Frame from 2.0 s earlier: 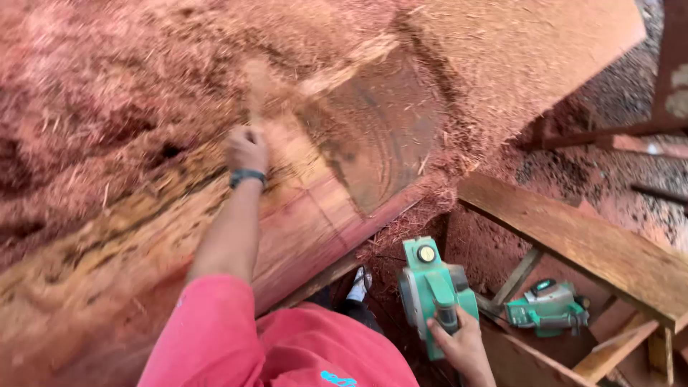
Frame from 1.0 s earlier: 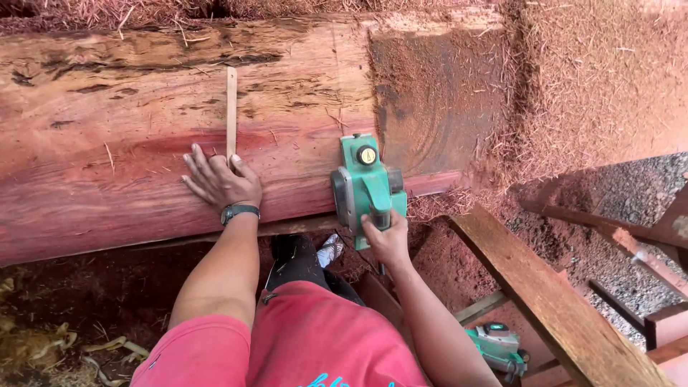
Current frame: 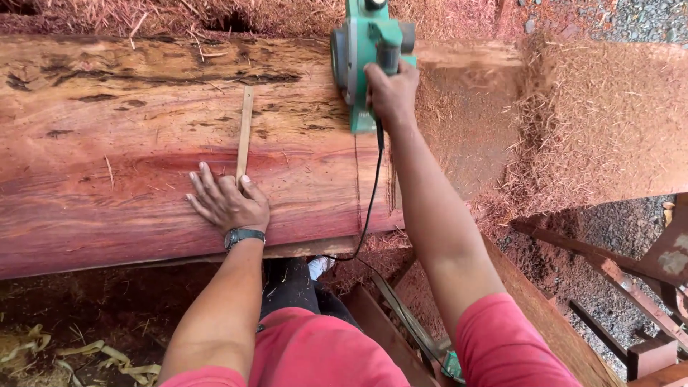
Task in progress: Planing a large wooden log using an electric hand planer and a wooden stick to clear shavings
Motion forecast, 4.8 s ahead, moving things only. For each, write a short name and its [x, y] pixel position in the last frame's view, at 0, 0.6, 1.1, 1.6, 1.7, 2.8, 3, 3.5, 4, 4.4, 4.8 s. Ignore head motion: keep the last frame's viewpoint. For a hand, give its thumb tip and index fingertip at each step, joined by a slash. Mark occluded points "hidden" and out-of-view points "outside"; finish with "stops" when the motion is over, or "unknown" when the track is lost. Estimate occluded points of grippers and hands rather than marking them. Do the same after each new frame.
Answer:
green electric hand planer: [372, 56] [378, 226] [376, 215] [374, 143] [373, 122] [376, 180] [377, 241] [374, 210] [371, 130] [372, 60] [372, 77]
right hand: [366, 66]/[373, 76] [371, 253]/[376, 255] [372, 244]/[375, 251] [369, 167]/[370, 174] [369, 142]/[370, 148] [372, 207]/[374, 210] [373, 272]/[376, 275] [372, 239]/[375, 244] [368, 152]/[370, 159] [370, 73]/[375, 80] [372, 85]/[369, 63]

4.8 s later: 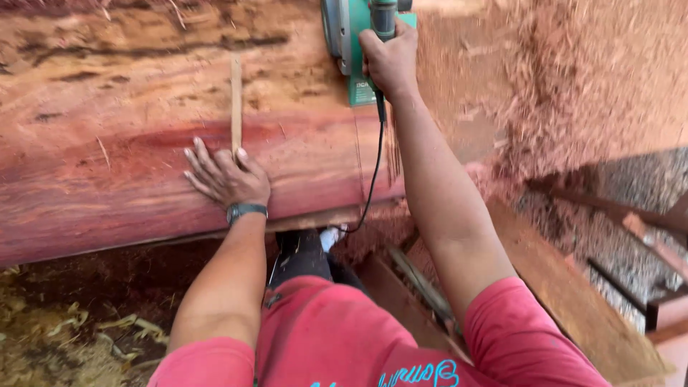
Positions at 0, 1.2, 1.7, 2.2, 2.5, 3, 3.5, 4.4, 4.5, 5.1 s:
green electric hand planer: [367, 27] [374, 126] [377, 144] [378, 207] [374, 172] [368, 61] [376, 178] [361, 125] [359, 103] [352, 8]
right hand: [367, 37]/[362, 12] [364, 149]/[372, 153] [367, 169]/[370, 171] [377, 238]/[382, 242] [373, 202]/[376, 206] [363, 73]/[368, 84] [371, 212]/[376, 210] [351, 159]/[356, 162] [350, 134]/[354, 140] [346, 11]/[353, 26]

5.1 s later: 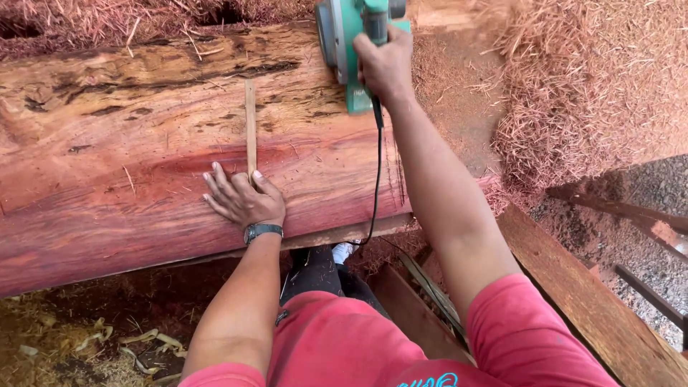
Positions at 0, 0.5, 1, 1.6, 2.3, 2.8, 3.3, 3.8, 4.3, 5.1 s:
green electric hand planer: [362, 34] [375, 126] [377, 234] [351, 119] [356, 71] [383, 202] [363, 78] [358, 46] [361, 196] [325, 157]
right hand: [357, 37]/[364, 51] [392, 126]/[374, 151] [391, 269]/[374, 282] [367, 126]/[349, 153] [378, 69]/[358, 109] [404, 228]/[381, 246] [388, 71]/[365, 105] [375, 9]/[362, 41] [377, 216]/[363, 242] [342, 175]/[334, 194]

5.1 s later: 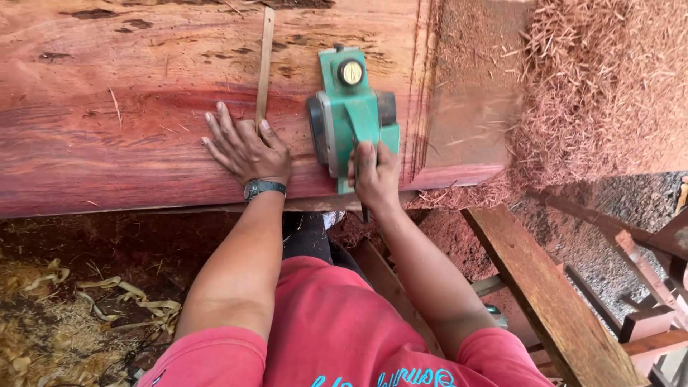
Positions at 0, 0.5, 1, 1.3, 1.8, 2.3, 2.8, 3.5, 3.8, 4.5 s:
green electric hand planer: [351, 120] [349, 6] [379, 140] [379, 192] [379, 57] outside [448, 188] [482, 41] [478, 37] [451, 194]
flat wooden stick: [264, 69] [264, 71] [266, 67] [265, 66] [264, 69] [265, 67] [266, 73] [235, 244] [226, 297] [178, 229]
right hand: [369, 143]/[353, 162] outside/[349, 6] [393, 162]/[373, 192] [387, 228]/[372, 240] [395, 65]/[373, 95] outside [468, 212]/[441, 227] [488, 16]/[469, 57] [493, 17]/[465, 52] [457, 211]/[439, 220]

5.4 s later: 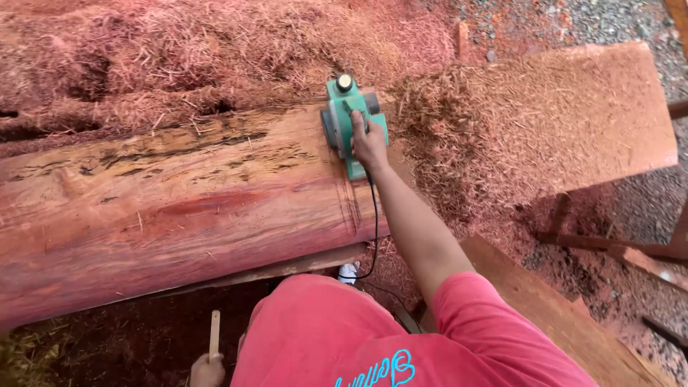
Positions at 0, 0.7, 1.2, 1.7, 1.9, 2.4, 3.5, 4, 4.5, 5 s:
green electric hand planer: [353, 125] [374, 226] [356, 140] [355, 129] [367, 189] [372, 215] [362, 165] [374, 228] [357, 149] [350, 116]
flat wooden stick: [214, 336] [229, 299] [216, 313] [218, 316] [225, 299] [225, 299] [228, 305] [232, 296] [220, 309] [215, 326]
left hand: [219, 348]/[220, 354] [230, 301]/[237, 308] [219, 322]/[227, 325] [222, 325]/[225, 340] [230, 304]/[231, 316] [228, 301]/[231, 310] [231, 311]/[231, 314] [235, 300]/[237, 310] [225, 313]/[229, 327] [219, 335]/[223, 348]
right hand: [355, 111]/[355, 133] [378, 237]/[377, 251] [360, 132]/[360, 156] [356, 118]/[356, 141] [369, 190]/[370, 208] [376, 223]/[374, 240] [366, 162]/[363, 186] [377, 238]/[377, 255] [358, 141]/[358, 166] [344, 101]/[348, 124]

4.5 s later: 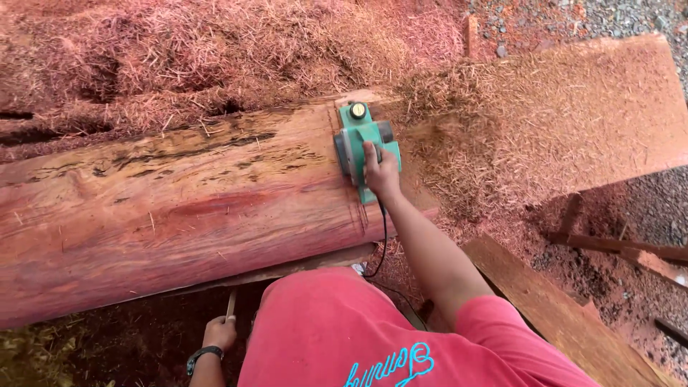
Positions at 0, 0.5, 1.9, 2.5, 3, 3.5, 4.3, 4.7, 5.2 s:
green electric hand planer: [365, 149] [358, 116] [360, 125] [369, 166] [384, 233] [369, 160] [366, 153] [389, 251] [373, 190]
flat wooden stick: [230, 306] [225, 323] [235, 313] [239, 310] [249, 293] [243, 312] [241, 312] [252, 292] [244, 303]
left hand: [235, 310]/[239, 324] [229, 332]/[233, 344] [238, 322]/[245, 332] [241, 318]/[245, 328] [251, 299]/[252, 310] [247, 318]/[250, 331] [243, 321]/[247, 333] [255, 296]/[253, 309] [246, 311]/[249, 320]
right hand: [367, 142]/[367, 167] [353, 101]/[357, 124] [360, 111]/[361, 139] [360, 172]/[364, 169] [379, 248]/[387, 258] [363, 165]/[365, 162] [360, 161]/[364, 161] [384, 270]/[391, 277] [369, 201]/[374, 209]

